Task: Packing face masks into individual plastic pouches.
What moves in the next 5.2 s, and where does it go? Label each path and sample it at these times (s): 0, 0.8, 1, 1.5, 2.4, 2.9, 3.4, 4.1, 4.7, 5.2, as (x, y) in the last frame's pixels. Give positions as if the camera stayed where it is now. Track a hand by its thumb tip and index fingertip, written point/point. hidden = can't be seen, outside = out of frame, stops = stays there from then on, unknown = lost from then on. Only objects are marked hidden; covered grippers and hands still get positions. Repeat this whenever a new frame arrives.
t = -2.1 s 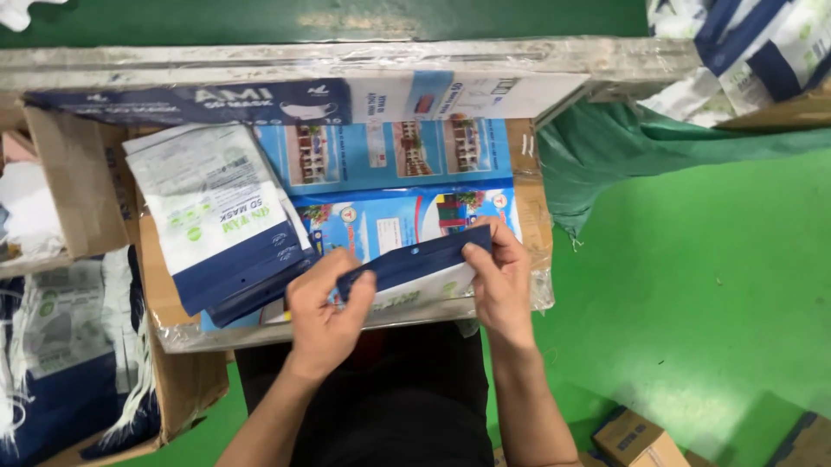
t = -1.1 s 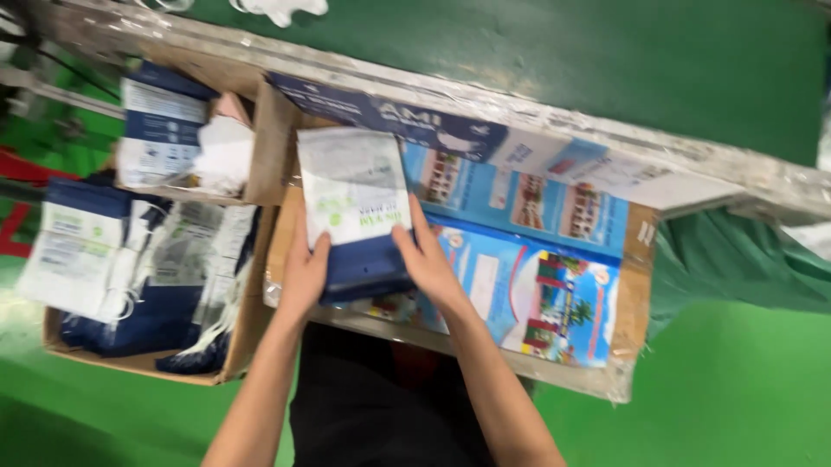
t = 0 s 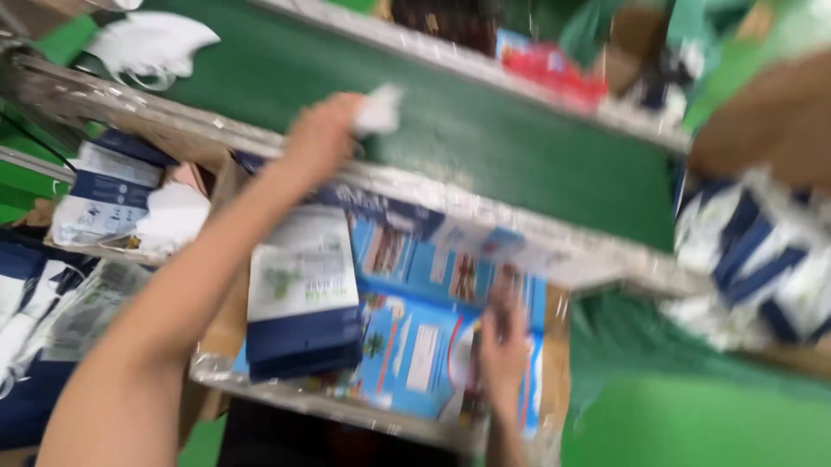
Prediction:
bunch of white face masks: (374, 112) (464, 330) (460, 319) (399, 353) (438, 379) hidden hidden hidden hidden hidden
white and navy mask pouch: hidden (318, 259) (318, 259) (318, 258) (388, 265) (476, 308) (461, 278) (452, 356) (461, 295) hidden
bunch of white face masks: (149, 47) (149, 47) (149, 47) (149, 47) (149, 47) (149, 47) (149, 47) (149, 47) (149, 47) (316, 27)
left hand: (344, 134)/(361, 106) (440, 346)/(461, 288) (437, 338)/(454, 290) (328, 316)/(326, 307) (398, 316)/(382, 290) (440, 384)/(432, 338) (430, 356)/(429, 314) (385, 408)/(381, 393) (413, 265)/(408, 243) (312, 68)/(307, 46)
right hand: (481, 310)/(495, 283) (450, 350)/(491, 296) (472, 339)/(480, 315) (416, 336)/(418, 312) (442, 323)/(466, 292) (474, 357)/(466, 317) (469, 353)/(455, 320) (493, 327)/(473, 291) (506, 319)/(511, 295) (539, 285)/(542, 264)

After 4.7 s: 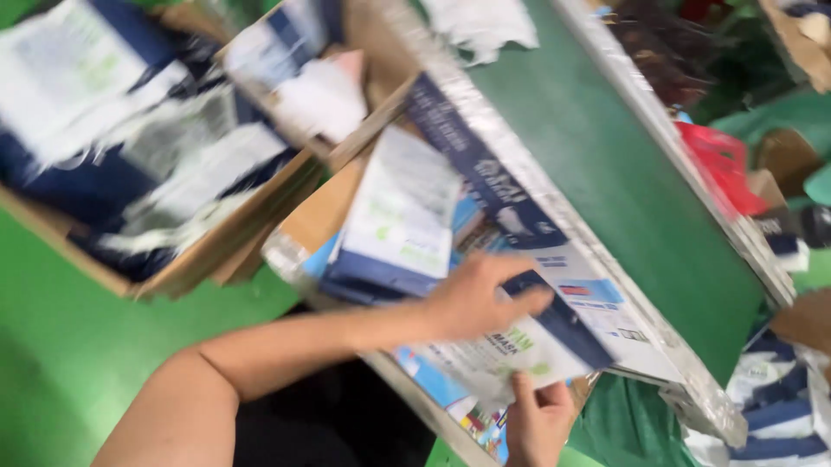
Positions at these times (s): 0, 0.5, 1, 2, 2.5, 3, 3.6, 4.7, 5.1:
bunch of white face masks: (480, 23) (541, 44) (522, 360) (495, 335) (429, 314) (420, 360) hidden hidden hidden
white and navy mask pouch: (400, 208) (400, 208) (400, 208) (417, 202) (439, 248) (476, 276) (478, 272) (487, 400) (513, 379)
left hand: (546, 298)/(543, 274) (507, 69)/(518, 49) (489, 388)/(547, 318) (395, 267)/(403, 262) (434, 295)/(445, 281) (458, 307)/(457, 269) (460, 315)/(462, 301) (419, 315)/(421, 314) (484, 332)/(490, 313)
right hand: (542, 381)/(556, 362) (595, 372)/(606, 354) unknown

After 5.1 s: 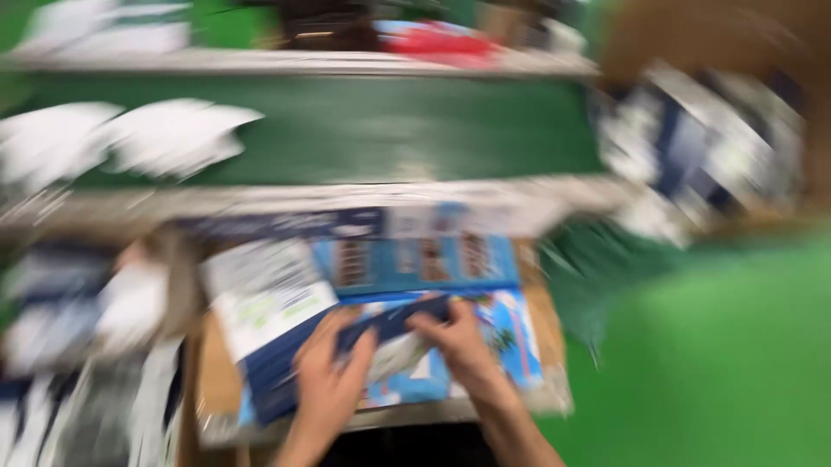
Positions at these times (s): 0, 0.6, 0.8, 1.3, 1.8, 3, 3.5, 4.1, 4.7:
white and navy mask pouch: (396, 340) (425, 134) stops
bunch of white face masks: (175, 136) (261, 148) (409, 283) (421, 327) (415, 317) (363, 364) (383, 378) (392, 344) hidden
white and navy mask pouch: (273, 305) (273, 305) (273, 305) (273, 305) (273, 305) (338, 300) (342, 307) (326, 282) (392, 306)
left hand: (361, 329)/(352, 313) (241, 176)/(249, 149) (372, 301)/(379, 260) (416, 353)/(401, 287) (408, 331)/(387, 276) (318, 337)/(314, 330) (338, 348)/(318, 329) (365, 341)/(365, 332) (376, 341)/(339, 309)
right hand: (418, 317)/(423, 300) (410, 273)/(419, 244) (407, 282)/(419, 237) (423, 340)/(439, 285) (434, 329)/(430, 302) (365, 336)/(373, 325) (374, 334)/(385, 311) (393, 344)/(391, 332) (437, 314)/(437, 302)

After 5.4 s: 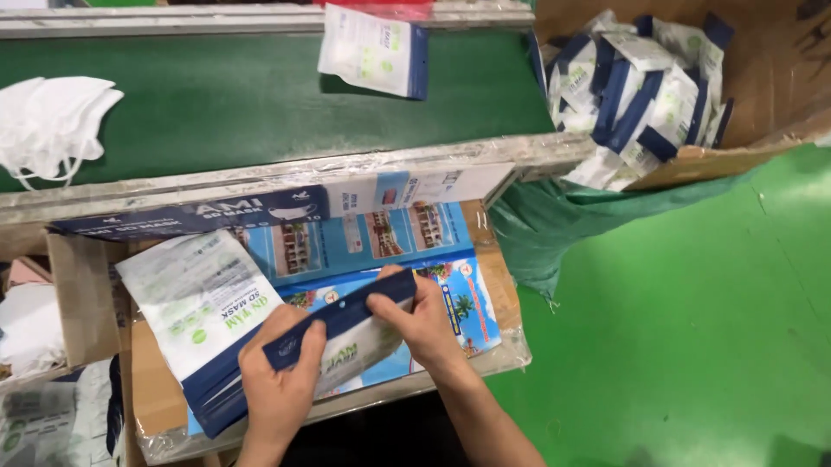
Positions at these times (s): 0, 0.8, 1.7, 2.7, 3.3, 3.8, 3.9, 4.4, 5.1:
white and navy mask pouch: (344, 335) (320, 109) stops
bunch of white face masks: (55, 119) outside (309, 323) (273, 357) (133, 432) outside (37, 455) outside hidden
white and navy mask pouch: (204, 307) (204, 307) (204, 307) (201, 323) (244, 321) (194, 340) (165, 352) (154, 337) (178, 327)
left hand: (321, 324)/(318, 332) (102, 168)/outside (351, 349)/(308, 275) (225, 377)/(224, 372) (200, 386)/(186, 383) (141, 379)/(143, 363) (134, 384)/(138, 368) (135, 402)/(137, 377) (211, 372)/(203, 357)
right hand: (374, 302)/(378, 295) (560, 207)/(571, 197) (366, 316)/(363, 267) (351, 302)/(344, 293) (272, 331)/(274, 316) (198, 344)/(195, 321) (214, 359)/(208, 338) (215, 363)/(205, 348) (273, 339)/(263, 318)

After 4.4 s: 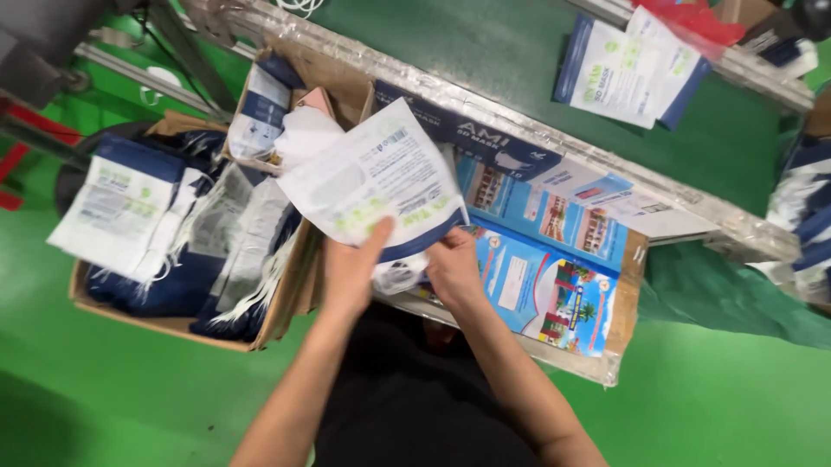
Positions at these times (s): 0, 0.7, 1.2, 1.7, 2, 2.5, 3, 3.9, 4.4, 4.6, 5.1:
white and navy mask pouch: (377, 182) (398, 186) (490, 257) (553, 225) (569, 179) (569, 179) (569, 179) (592, 177) (806, 212) hidden hidden
bunch of white face masks: (356, 22) (356, 22) (356, 22) (356, 22) (356, 22) (356, 22) (356, 22) (395, 19) (534, 254) (536, 262) (535, 284)
single white face mask: hidden hidden hidden hidden hidden hidden hidden hidden (489, 88) (489, 88) (577, 258)
left hand: (386, 225)/(384, 207) (436, 241)/(429, 225) (538, 220)/(551, 204) (604, 197)/(597, 193) (583, 133)/(579, 69) (563, 144)/(567, 86) (559, 135)/(570, 86) (408, 43)/(408, 24) (509, 271)/(535, 221) (483, 159)/(483, 123) (518, 245)/(524, 235)
right hand: (423, 233)/(421, 217) (484, 248)/(485, 227) (562, 242)/(568, 228) (621, 208)/(627, 201) (774, 112)/(772, 109) (743, 139)/(754, 148) outside/(818, 99) (556, 214)/(563, 179) (542, 262)/(552, 243) (546, 280)/(556, 262) (564, 280)/(575, 273)

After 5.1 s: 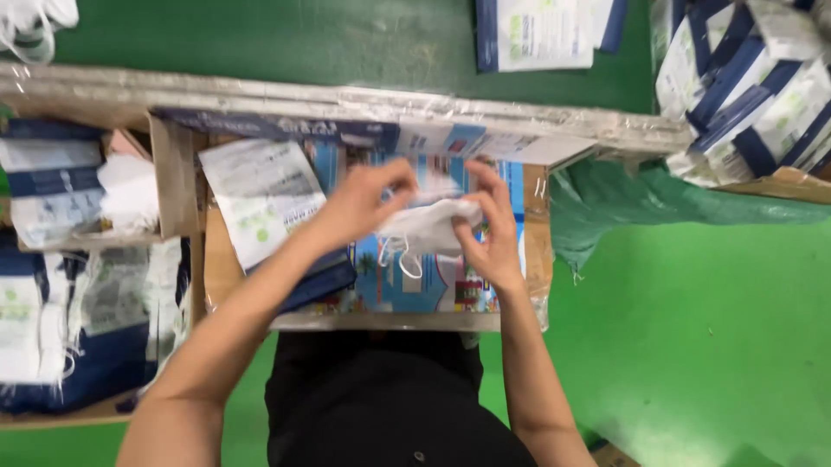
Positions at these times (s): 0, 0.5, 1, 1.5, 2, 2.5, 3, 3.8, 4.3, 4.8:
bunch of white face masks: (426, 227) (421, 230) (425, 248) (429, 233) (362, 271) (349, 262) (367, 248) hidden hidden hidden
white and navy mask pouch: (269, 204) (269, 204) (269, 204) (269, 204) (280, 204) (314, 231) (316, 201) (269, 166) (366, 244) (393, 235)
left hand: (402, 189)/(407, 175) (413, 259)/(376, 178) (422, 244)/(421, 209) (412, 246)/(408, 197) (300, 262)/(299, 258) (305, 245)/(301, 243) (337, 223)/(320, 206) (335, 216)/(330, 204) (343, 218)/(338, 206) (371, 221)/(370, 220)
right hand: (455, 211)/(460, 200) (446, 234)/(455, 206) (435, 243)/(457, 190) (445, 243)/(445, 218) (394, 235)/(393, 226) (361, 239)/(371, 227) (374, 229)/(384, 204) (381, 233)/(377, 206) (409, 220)/(403, 202) (430, 206)/(434, 200)

